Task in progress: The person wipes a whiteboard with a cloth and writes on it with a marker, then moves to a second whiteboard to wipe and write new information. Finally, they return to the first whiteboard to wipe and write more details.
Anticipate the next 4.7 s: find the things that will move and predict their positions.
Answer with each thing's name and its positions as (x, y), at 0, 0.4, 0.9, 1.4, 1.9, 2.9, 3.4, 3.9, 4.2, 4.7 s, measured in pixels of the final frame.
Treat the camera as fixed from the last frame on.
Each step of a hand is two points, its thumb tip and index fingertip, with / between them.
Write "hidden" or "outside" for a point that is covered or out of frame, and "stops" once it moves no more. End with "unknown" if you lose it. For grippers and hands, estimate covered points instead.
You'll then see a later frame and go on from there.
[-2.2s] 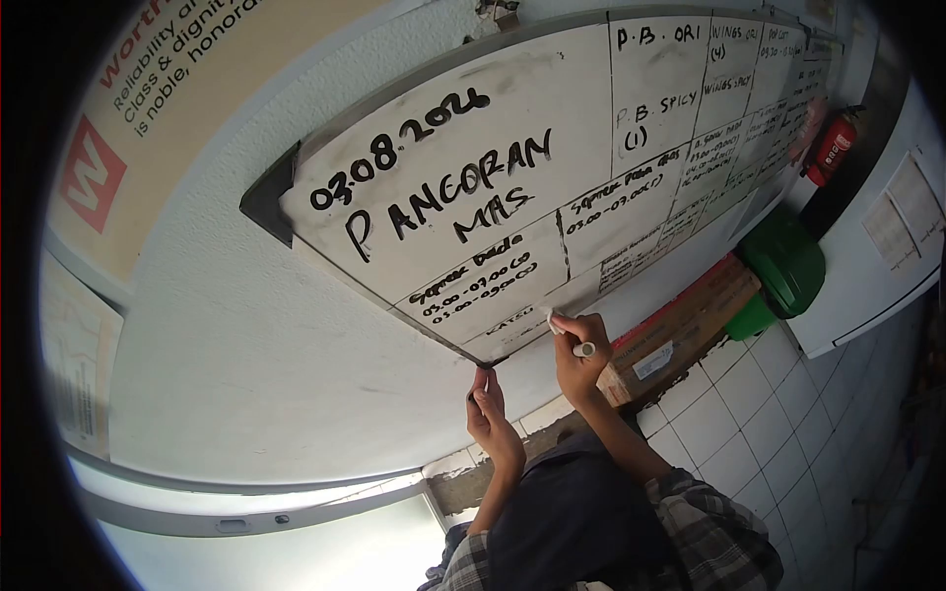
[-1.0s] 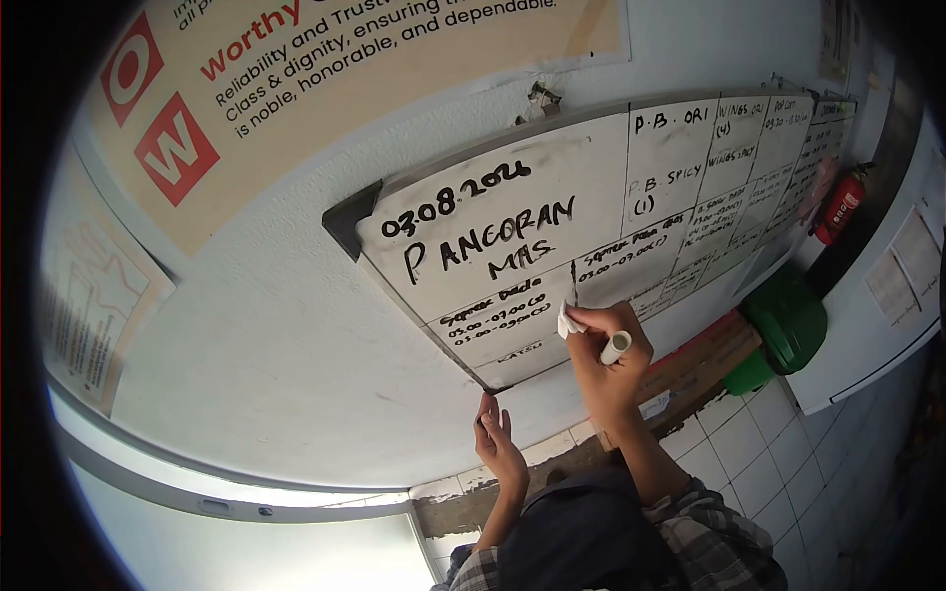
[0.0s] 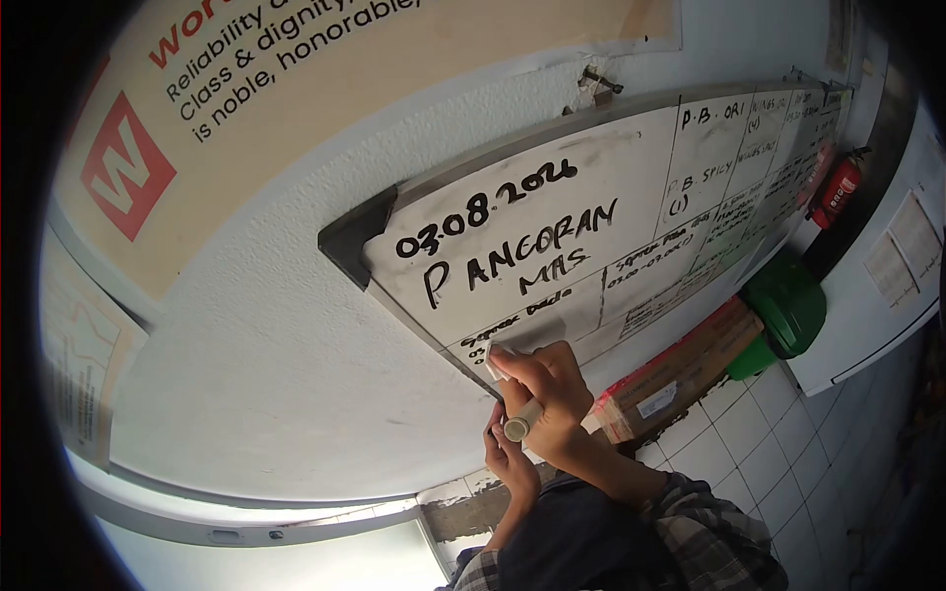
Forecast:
white marker pen: (525, 418) (489, 422) (601, 371) (498, 420) (692, 358) (651, 348) (624, 356) (785, 277) (776, 245) (745, 272)
crumpled white wiping cloth: (494, 363) (464, 374) (561, 329) (469, 370) (640, 330) (623, 291) (613, 303) (754, 252) (748, 224) (721, 234)
left hand: (498, 422)/(502, 406) (508, 426)/(508, 414) (501, 426)/(498, 403) (502, 426)/(505, 407) (504, 426)/(502, 401) (510, 422)/(495, 404) (508, 424)/(496, 403) (519, 415)/(496, 399) stops
right hand: (500, 363)/(497, 351) (474, 375)/(468, 363) (562, 334)/(570, 316) (482, 371)/(470, 357) (650, 330)/(651, 317) (623, 291)/(630, 278) (621, 313)/(618, 292) (756, 252)/(761, 243) (752, 221)/(757, 213) (719, 236)/(729, 223)

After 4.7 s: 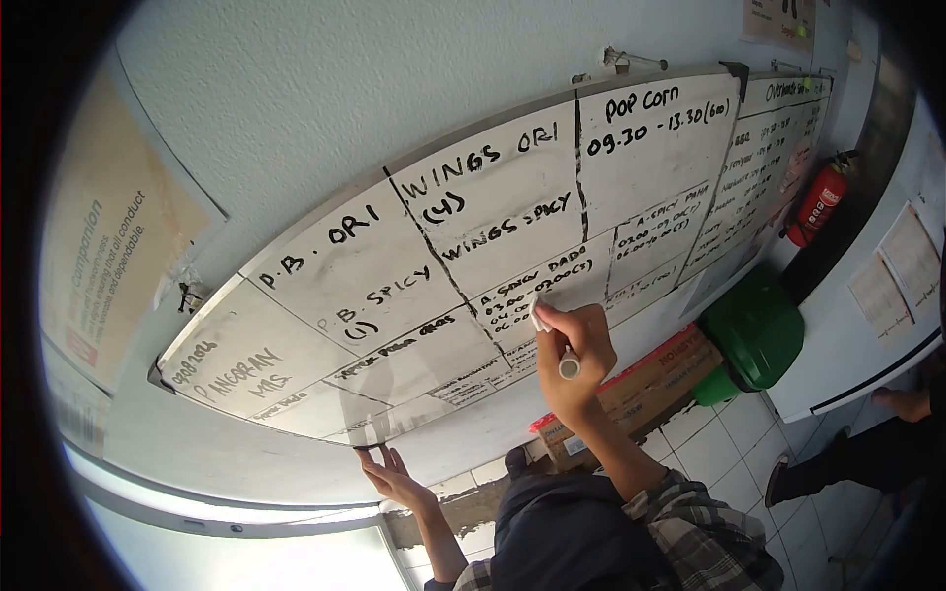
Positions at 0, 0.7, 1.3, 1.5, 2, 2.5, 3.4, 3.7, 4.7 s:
white marker pen: (569, 363) (648, 325) (527, 387) (509, 391) (549, 392) (744, 244) (682, 282) (647, 306) (723, 237)
crumpled white wiping cloth: (538, 315) (595, 287) (495, 321) (488, 325) (529, 366) (700, 227) (653, 241) (623, 251) (700, 215)
right hand: (544, 313)/(544, 302) (601, 287)/(605, 273) (507, 324)/(497, 310) (503, 334)/(486, 311) (553, 373)/(530, 359) (709, 221)/(711, 214) (656, 242)/(657, 232) (633, 256)/(633, 238) (702, 214)/(704, 203)

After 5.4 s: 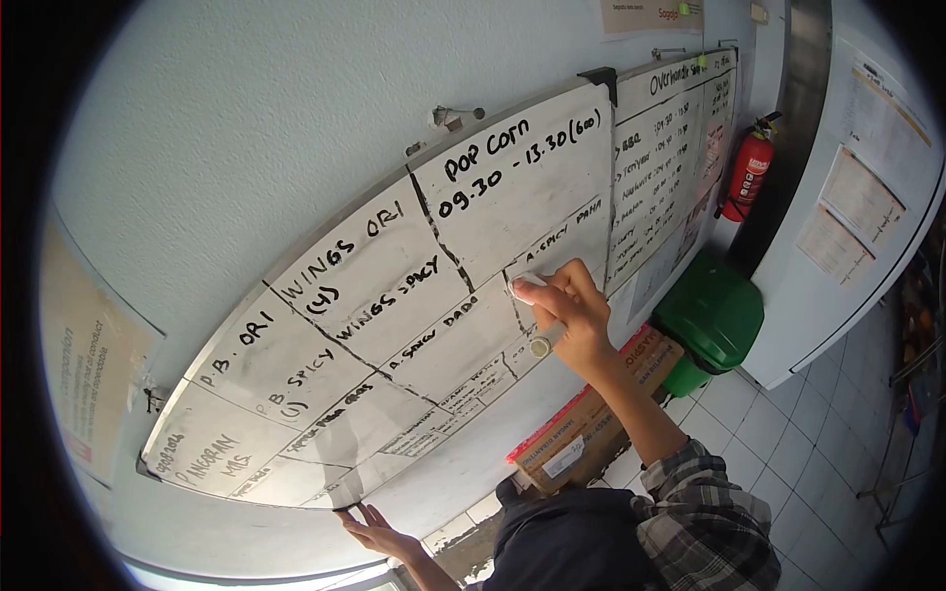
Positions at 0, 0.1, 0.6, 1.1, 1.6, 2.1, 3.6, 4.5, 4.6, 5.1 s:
white marker pen: (548, 338) (550, 345) (636, 323) (615, 352) (609, 413) (645, 192) (417, 377) (366, 406) (358, 414) (513, 463)
crumpled white wiping cloth: (523, 284) (526, 289) (585, 325) (552, 392) (559, 378) (608, 164) (353, 319) (311, 318) (306, 321) (410, 414)
black marker cap: hidden hidden hidden (503, 452) (538, 414) hidden hidden hidden hidden hidden
left hand: (339, 522)/(334, 507) (339, 521)/(334, 505) (358, 531)/(350, 510) (496, 443)/(525, 407) (549, 419)/(552, 386) (497, 464)/(526, 449) (465, 505)/(486, 495) (467, 500)/(488, 491) (468, 499)/(489, 490) (469, 495)/(492, 483)
right hand: (534, 290)/(518, 282) (532, 297)/(520, 287) (592, 317)/(597, 308) (558, 377)/(572, 370) (575, 400)/(573, 381) (616, 164)/(620, 159) (387, 309)/(361, 310) (338, 304)/(325, 312) (333, 311)/(321, 319) (434, 389)/(416, 405)

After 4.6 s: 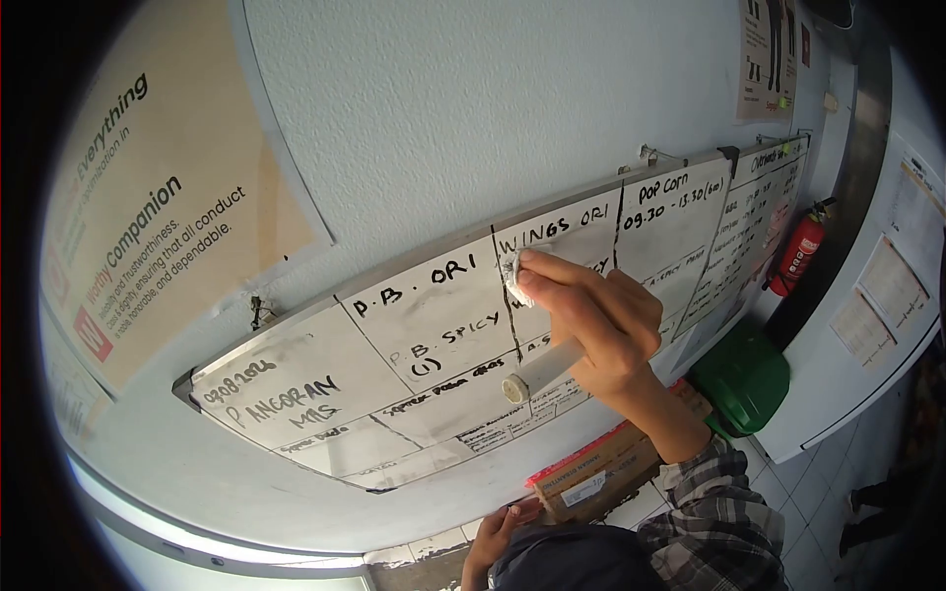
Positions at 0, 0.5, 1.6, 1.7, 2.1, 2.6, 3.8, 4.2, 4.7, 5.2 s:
white marker pen: (544, 369) (671, 419) (606, 382) (600, 378) (596, 375) (651, 414) (519, 516) (479, 531) (329, 522) (319, 519)
crumpled white wiping cloth: (514, 276) (589, 376) (488, 518) (487, 518) (489, 518) (487, 521) (423, 532) (419, 527) (429, 533) (430, 530)
black marker cap: hidden hidden (472, 502) (471, 503) (470, 504) (468, 508) (405, 510) (401, 506) hidden hidden
left hand: (515, 502)/(533, 498) (525, 495)/(543, 489) (459, 491)/(476, 473) (457, 491)/(473, 474) (457, 492)/(470, 476) (455, 497)/(469, 484) (393, 496)/(407, 487) (392, 492)/(407, 489) (410, 496)/(428, 498) (410, 488)/(430, 483)
right hand: (543, 274)/(538, 277) (609, 358)/(606, 364) (558, 338)/(584, 319) (550, 337)/(574, 319) (550, 331)/(565, 323) (623, 360)/(640, 351) (499, 476)/(509, 461) (462, 492)/(477, 475) (307, 487)/(316, 475) (312, 479)/(298, 477)

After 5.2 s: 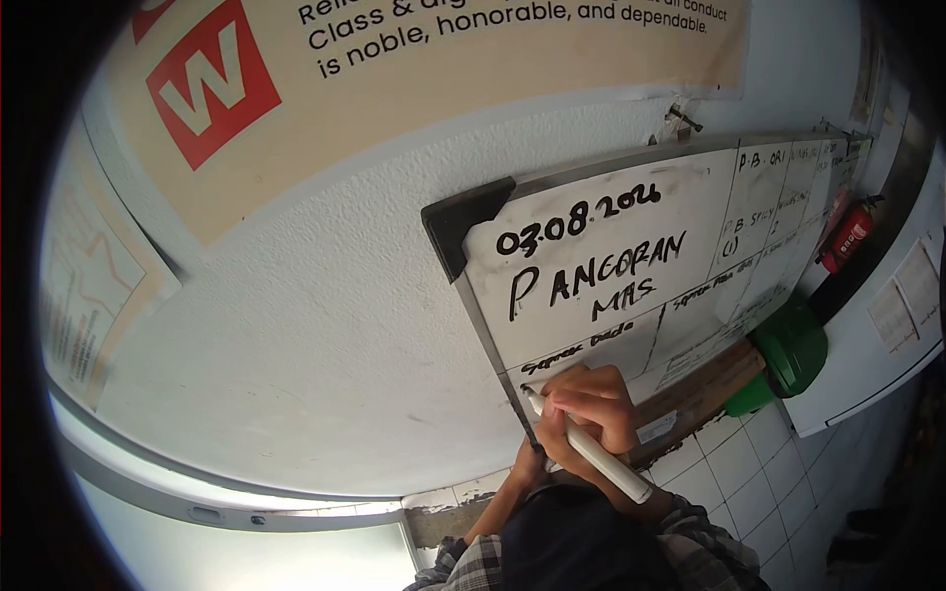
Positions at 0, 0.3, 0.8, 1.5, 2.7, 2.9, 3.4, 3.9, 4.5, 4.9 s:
white marker pen: (587, 445) (595, 445) (602, 437) (623, 435) (643, 426) (658, 423) (653, 416) (660, 413) (667, 407) (673, 405)
right hand: (552, 396)/(568, 390) (551, 395)/(562, 387) (560, 391)/(570, 383) (586, 388)/(613, 380) (607, 379)/(623, 373) (623, 376)/(652, 370) (618, 367)/(636, 363) (627, 369)/(644, 360) (637, 361)/(653, 356) (643, 357)/(656, 351)

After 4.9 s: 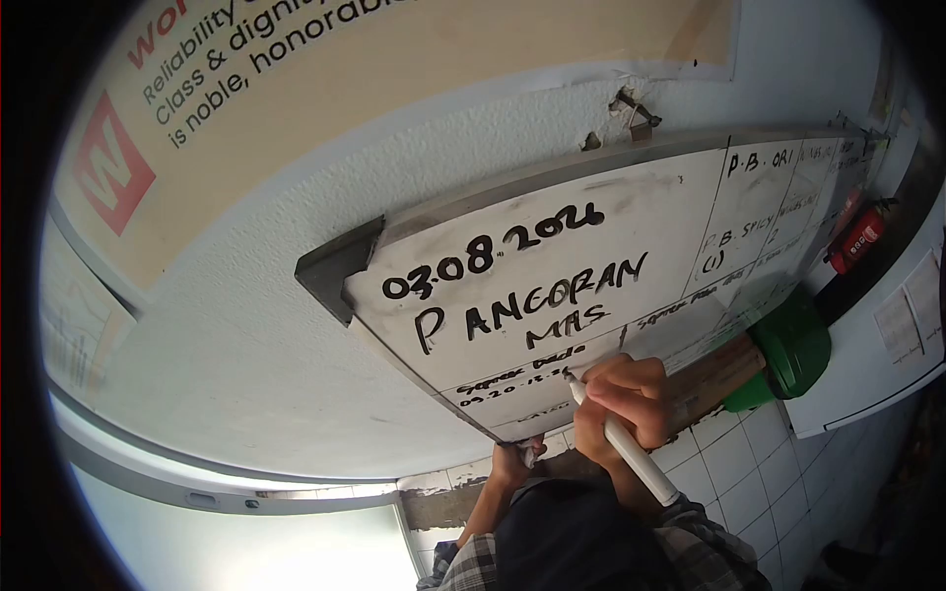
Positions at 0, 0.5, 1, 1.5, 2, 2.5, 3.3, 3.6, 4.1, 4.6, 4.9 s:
white marker pen: (621, 439) (638, 434) (650, 428) (659, 426) (692, 402) (693, 396) (702, 393) (709, 386) (719, 384) (728, 378) (740, 374)
right hand: (596, 379)/(602, 381) (611, 374)/(628, 372) (614, 373)/(646, 369) (623, 368)/(646, 366) (663, 346)/(694, 340) (662, 340)/(687, 335) (662, 339)/(687, 333) (673, 331)/(699, 327) (684, 326)/(707, 320) (699, 324)/(720, 320) (714, 321)/(736, 317)

